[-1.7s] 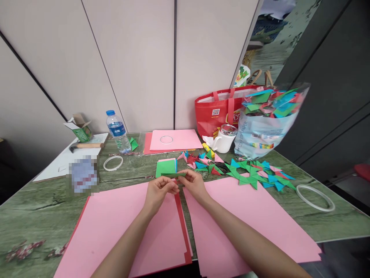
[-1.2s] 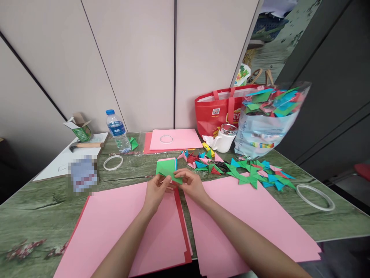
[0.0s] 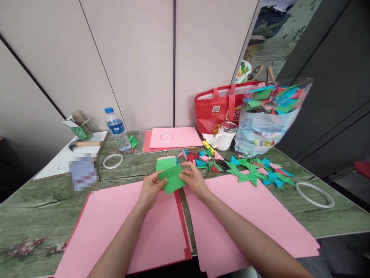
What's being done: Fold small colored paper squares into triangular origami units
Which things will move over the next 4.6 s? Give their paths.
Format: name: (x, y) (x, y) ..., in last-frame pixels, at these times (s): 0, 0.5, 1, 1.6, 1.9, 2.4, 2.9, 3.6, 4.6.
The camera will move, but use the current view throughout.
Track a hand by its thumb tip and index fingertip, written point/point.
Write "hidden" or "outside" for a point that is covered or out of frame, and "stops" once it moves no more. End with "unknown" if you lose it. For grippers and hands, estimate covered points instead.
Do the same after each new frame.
left hand: (170, 179)/(170, 173) (170, 178)/(171, 176) (175, 180)/(174, 173) (175, 180)/(174, 174) (175, 179)/(174, 176) (175, 179)/(173, 178) (176, 178)/(174, 177) (175, 179)/(174, 179) (173, 177)/(172, 181)
right hand: (180, 175)/(181, 167) (176, 188)/(172, 180) (177, 178)/(179, 176) (176, 179)/(181, 170) stops

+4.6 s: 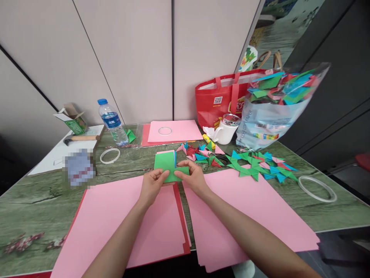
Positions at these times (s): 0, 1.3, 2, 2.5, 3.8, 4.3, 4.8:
left hand: (171, 173)/(170, 177) (174, 179)/(172, 166) (177, 177)/(177, 179) (176, 176)/(177, 179) (176, 183)/(178, 166) (173, 177)/(175, 169) (173, 178)/(174, 168)
right hand: (176, 173)/(178, 167) (175, 175)/(176, 176) (178, 169)/(179, 172) (178, 169)/(180, 172) (177, 175)/(178, 177) (177, 175)/(176, 165) (176, 180)/(177, 174)

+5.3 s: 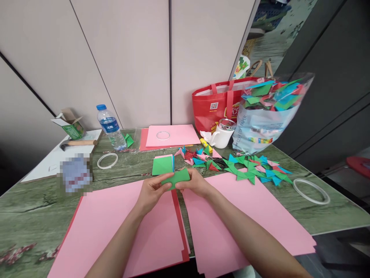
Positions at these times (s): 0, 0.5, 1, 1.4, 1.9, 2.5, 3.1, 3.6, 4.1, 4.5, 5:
green paper square: (176, 178) (173, 174) (170, 174) (174, 174) (172, 174) (175, 173) (172, 179) (173, 175) (177, 169) (175, 171) (171, 169)
left hand: (172, 184)/(173, 174) (169, 180)/(169, 169) (168, 179)/(167, 168) (171, 181)/(170, 170) (170, 180)/(168, 169) (178, 190)/(174, 169) (173, 182)/(167, 162) (164, 177)/(167, 170) (174, 186)/(178, 176) (177, 189)/(179, 180) (170, 179)/(161, 163)
right hand: (176, 187)/(176, 182) (181, 176)/(178, 171) (178, 174)/(176, 166) (174, 183)/(176, 168) (179, 177)/(179, 168) (175, 174)/(173, 170) (175, 177)/(173, 165) (180, 176)/(178, 166) (182, 174)/(185, 157) (181, 174)/(182, 159) (175, 182)/(176, 162)

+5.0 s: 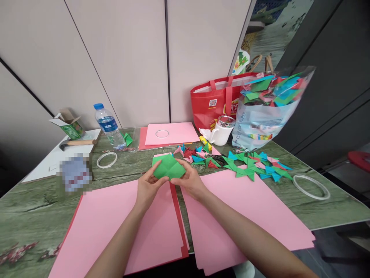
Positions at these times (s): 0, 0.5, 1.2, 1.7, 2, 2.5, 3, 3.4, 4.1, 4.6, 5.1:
left hand: (169, 177)/(160, 162) (169, 179)/(168, 172) (169, 180)/(168, 173) (169, 180)/(167, 173) (170, 181)/(167, 174) (169, 179)/(165, 171) (166, 178)/(161, 169) (171, 183)/(165, 169) (169, 179)/(163, 164) (160, 172)/(153, 167) (163, 174)/(162, 168)
right hand: (173, 181)/(174, 160) (172, 179)/(175, 160) (172, 179)/(175, 161) (173, 180)/(175, 162) (172, 181)/(175, 165) (172, 181)/(173, 166) (173, 182)/(174, 165) (171, 181)/(173, 174) (173, 176)/(174, 173) (173, 177)/(176, 176) (174, 181)/(168, 176)

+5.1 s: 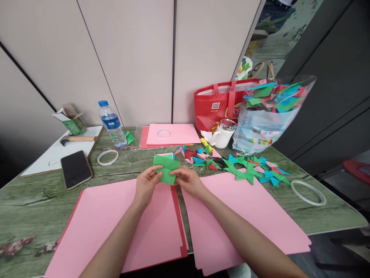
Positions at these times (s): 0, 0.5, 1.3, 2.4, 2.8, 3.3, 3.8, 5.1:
green paper square: (167, 170) (172, 168) (173, 167) (171, 165) (175, 165) (176, 164) (173, 163) (177, 168)
left hand: (165, 173)/(164, 168) (170, 177)/(170, 169) (174, 180)/(171, 170) (166, 175)/(164, 166) (100, 163)/(87, 163) (112, 159)/(104, 159) (176, 171)/(174, 173) (172, 174)/(171, 162)
right hand: (175, 180)/(169, 175) (173, 177)/(179, 174) (173, 177)/(180, 174) (176, 175)/(177, 172) (177, 174)/(177, 171) (179, 173)/(178, 169) (178, 171)/(180, 170) (177, 182)/(178, 176)

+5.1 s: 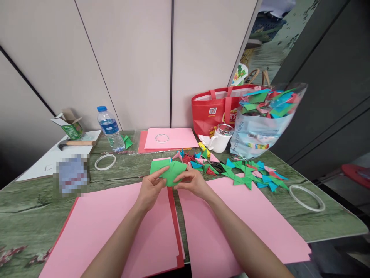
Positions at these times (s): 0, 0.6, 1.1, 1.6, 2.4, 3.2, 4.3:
left hand: (169, 180)/(168, 167) (173, 183)/(171, 168) (175, 183)/(171, 168) (172, 180)/(170, 169) (173, 179)/(172, 185) (175, 180)/(171, 188) (174, 179)/(171, 190)
right hand: (174, 188)/(175, 182) (175, 179)/(180, 176) (174, 179)/(181, 177) (175, 178)/(179, 176) (175, 178)/(172, 172) (176, 178)/(173, 171) (176, 178)/(176, 171)

